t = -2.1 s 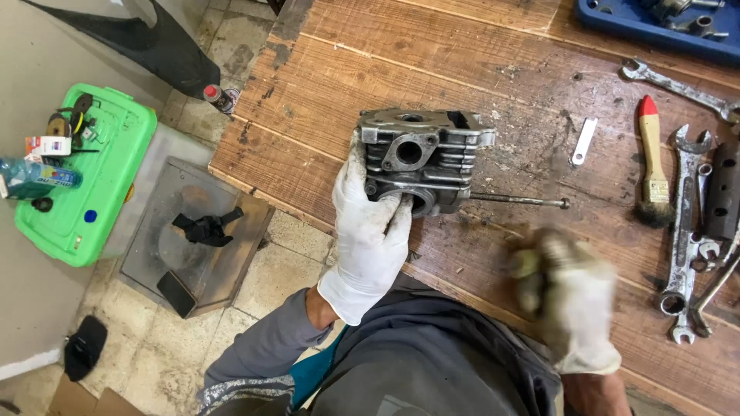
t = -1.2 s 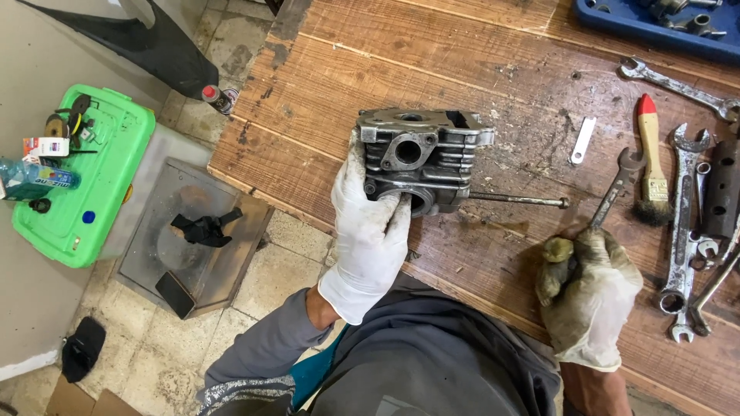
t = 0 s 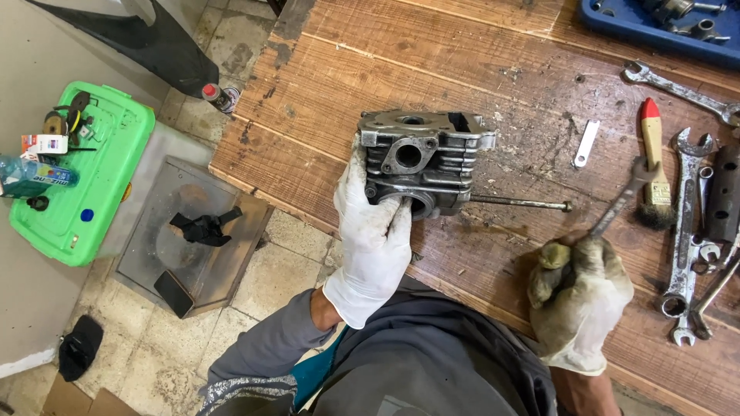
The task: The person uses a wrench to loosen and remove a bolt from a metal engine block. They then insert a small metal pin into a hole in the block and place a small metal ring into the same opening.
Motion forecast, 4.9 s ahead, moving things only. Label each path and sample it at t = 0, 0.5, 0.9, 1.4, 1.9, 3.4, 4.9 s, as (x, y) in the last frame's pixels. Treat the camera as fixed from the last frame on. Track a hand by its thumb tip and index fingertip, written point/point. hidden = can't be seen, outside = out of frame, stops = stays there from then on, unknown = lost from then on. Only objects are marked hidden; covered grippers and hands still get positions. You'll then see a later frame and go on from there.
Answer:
long steel bolt: (520, 202) (523, 200) (523, 199) (522, 200) (520, 200) (519, 202) (535, 182)
thin dark combination wrench: (613, 210) (618, 211) (578, 208) (589, 213) (579, 210) (594, 177) (593, 183)
left hand: (402, 200)/(403, 188) (404, 201)/(400, 182) (403, 200)/(399, 196) (407, 205)/(375, 159) (406, 201)/(396, 172) (406, 201)/(364, 154) (418, 198)/(361, 151)
right hand: (586, 236)/(568, 240) (593, 232)/(574, 239) (566, 230)/(551, 244) (565, 235)/(556, 239) (566, 235)/(554, 246) (567, 196)/(572, 223) (588, 214)/(580, 208)

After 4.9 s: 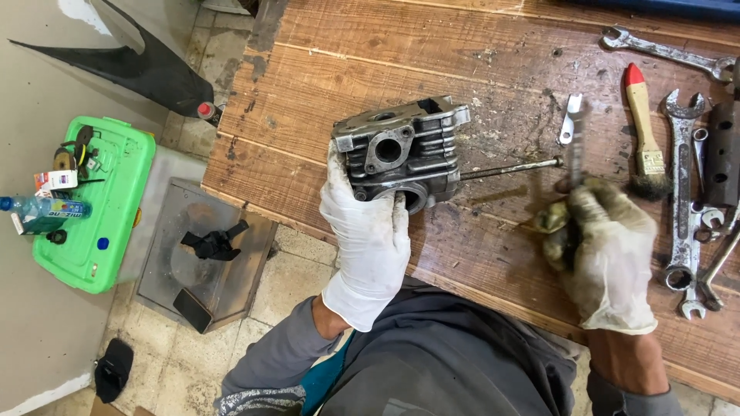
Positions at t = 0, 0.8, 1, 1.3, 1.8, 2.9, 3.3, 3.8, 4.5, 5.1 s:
long steel bolt: (511, 169) (512, 169) (512, 169) (513, 170) (512, 169) (510, 169) (508, 172) (507, 173) (507, 179) (504, 191)
thin dark combination wrench: (576, 162) (577, 164) (570, 165) (577, 169) (611, 165) (560, 172) (575, 135) (576, 132) (577, 140) (572, 156)
left hand: (397, 197)/(332, 157) (400, 200)/(394, 181) (400, 200)/(382, 170) (400, 201)/(336, 160) (398, 199)/(388, 167) (395, 196)/(392, 180) (397, 195)/(382, 168) (395, 203)/(386, 180) (388, 198)/(388, 206) (392, 201)/(387, 210)
right hand: (574, 194)/(565, 189) (572, 193)/(563, 194) (565, 191)/(557, 197) (570, 197)/(570, 196) (587, 201)/(613, 167) (552, 212)/(550, 200) (556, 156)/(557, 169) (555, 158)/(565, 183) (556, 167)/(569, 186) (552, 186)/(559, 211)

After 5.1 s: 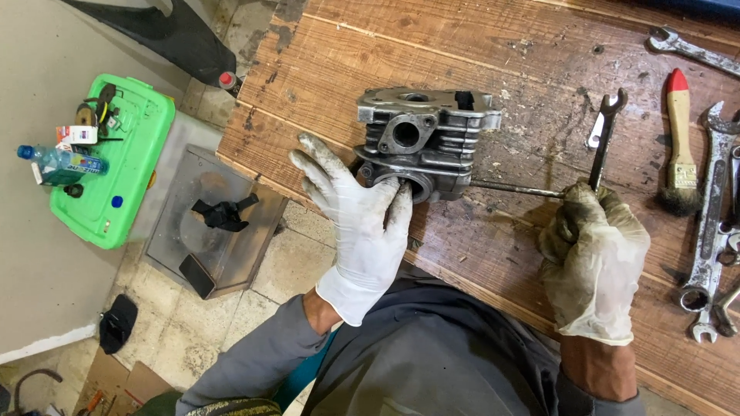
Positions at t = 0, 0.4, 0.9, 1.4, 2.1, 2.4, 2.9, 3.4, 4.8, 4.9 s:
long steel bolt: (521, 190) (521, 190) (522, 187) (525, 185) (522, 180) stops
thin dark combination wrench: (599, 159) (597, 161) (597, 153) (597, 152) (625, 180) (620, 188) (600, 183) (582, 177) (603, 183) (604, 182)
left hand: (405, 187)/(399, 197) (415, 178)/(399, 189) (404, 186)/(394, 157) (405, 186)/(372, 123) (397, 182)/(351, 129) (401, 181)/(399, 164) (403, 184)/(373, 135) (402, 180)/(403, 185) stops
right hand: (574, 189)/(577, 216) (571, 186)/(573, 210) (569, 181)/(565, 198) (572, 180)/(572, 193) (614, 218)/(620, 187) (605, 217)/(624, 181) (621, 224)/(602, 210) (573, 223)/(572, 207) (613, 214)/(629, 200) (614, 211)/(625, 205)

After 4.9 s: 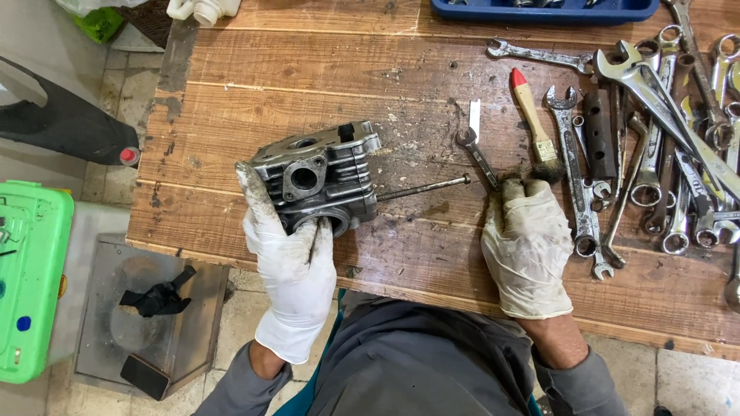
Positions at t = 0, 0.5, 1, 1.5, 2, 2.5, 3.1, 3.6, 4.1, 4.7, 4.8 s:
long steel bolt: (422, 188) (424, 189) (421, 189) (423, 190) (422, 189) (423, 202) (392, 234) (388, 240) (418, 207) (422, 194) (421, 195)
thin dark combination wrench: (489, 172) (485, 174) (484, 169) (483, 168) (483, 168) (501, 184) stops
large silver combination wrench: (573, 169) (573, 169) (573, 169) (573, 169) (573, 169) (573, 169) (573, 169) (573, 169) (570, 164) (565, 172) (535, 188)
left hand: (319, 221)/(319, 227) (319, 220)/(275, 177) (321, 224)/(314, 232) (318, 224)/(246, 187) (320, 226)/(283, 185) (312, 217)/(277, 181) (288, 217)/(262, 195) (286, 217)/(289, 245) (310, 214)/(293, 196) (321, 227)/(249, 180) (319, 227)/(265, 182)
right hand: (501, 195)/(507, 188) (491, 193)/(496, 177) (448, 171)/(440, 169) (456, 173)/(449, 173) (455, 171)/(450, 169) (458, 184)/(449, 190) (432, 258)/(443, 242) (439, 277)/(455, 206) (581, 209)/(598, 201) (569, 217)/(563, 205) (540, 225)/(534, 208)

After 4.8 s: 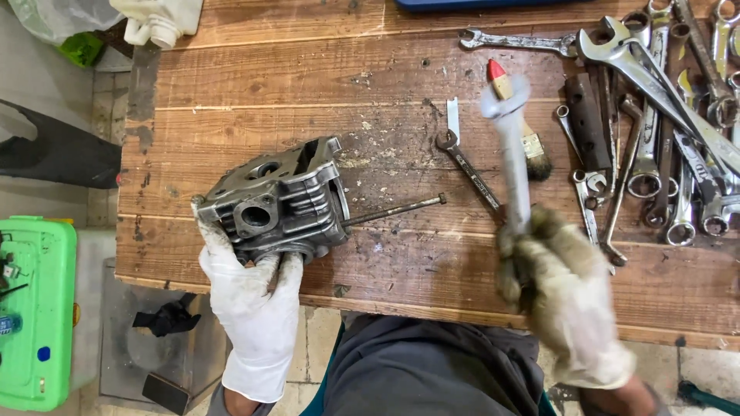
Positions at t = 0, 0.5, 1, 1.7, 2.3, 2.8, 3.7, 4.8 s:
large silver combination wrench: (517, 191) (478, 200) (453, 205) (464, 209) (460, 209) (455, 213) (459, 215) (467, 205)
left hand: (291, 255)/(222, 219) (285, 244)/(235, 219) (280, 246)/(248, 221) (281, 251)/(191, 220) (287, 254)/(254, 235) (286, 254)/(270, 239) (286, 254)/(196, 217) (294, 250)/(270, 252)
right hand: (520, 236)/(513, 218) (476, 229)/(472, 233) (461, 233)/(447, 226) (459, 243)/(447, 231) (454, 250)/(456, 246) (446, 250)/(439, 248) (445, 258)/(430, 240) (453, 250)/(456, 242)

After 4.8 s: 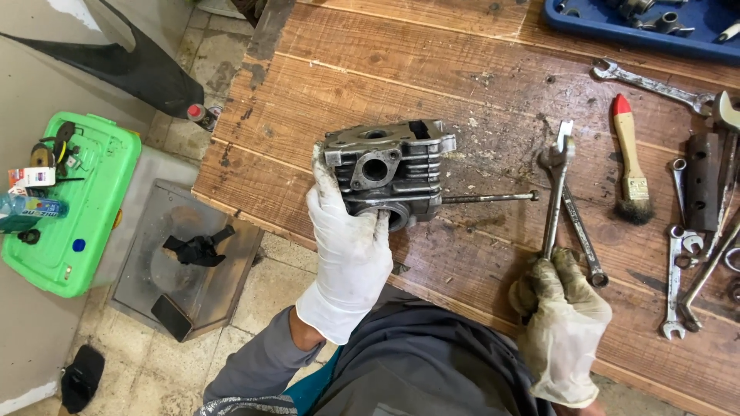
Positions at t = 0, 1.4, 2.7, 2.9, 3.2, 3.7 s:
large silver combination wrench: (552, 225) (536, 225) (538, 224) (541, 223) (538, 224) (530, 224)
left hand: (380, 216)/(357, 211) (379, 215)/(367, 219) (380, 214)/(367, 227) (380, 215)/(369, 226) (382, 215)/(368, 227) (378, 215)/(369, 218)

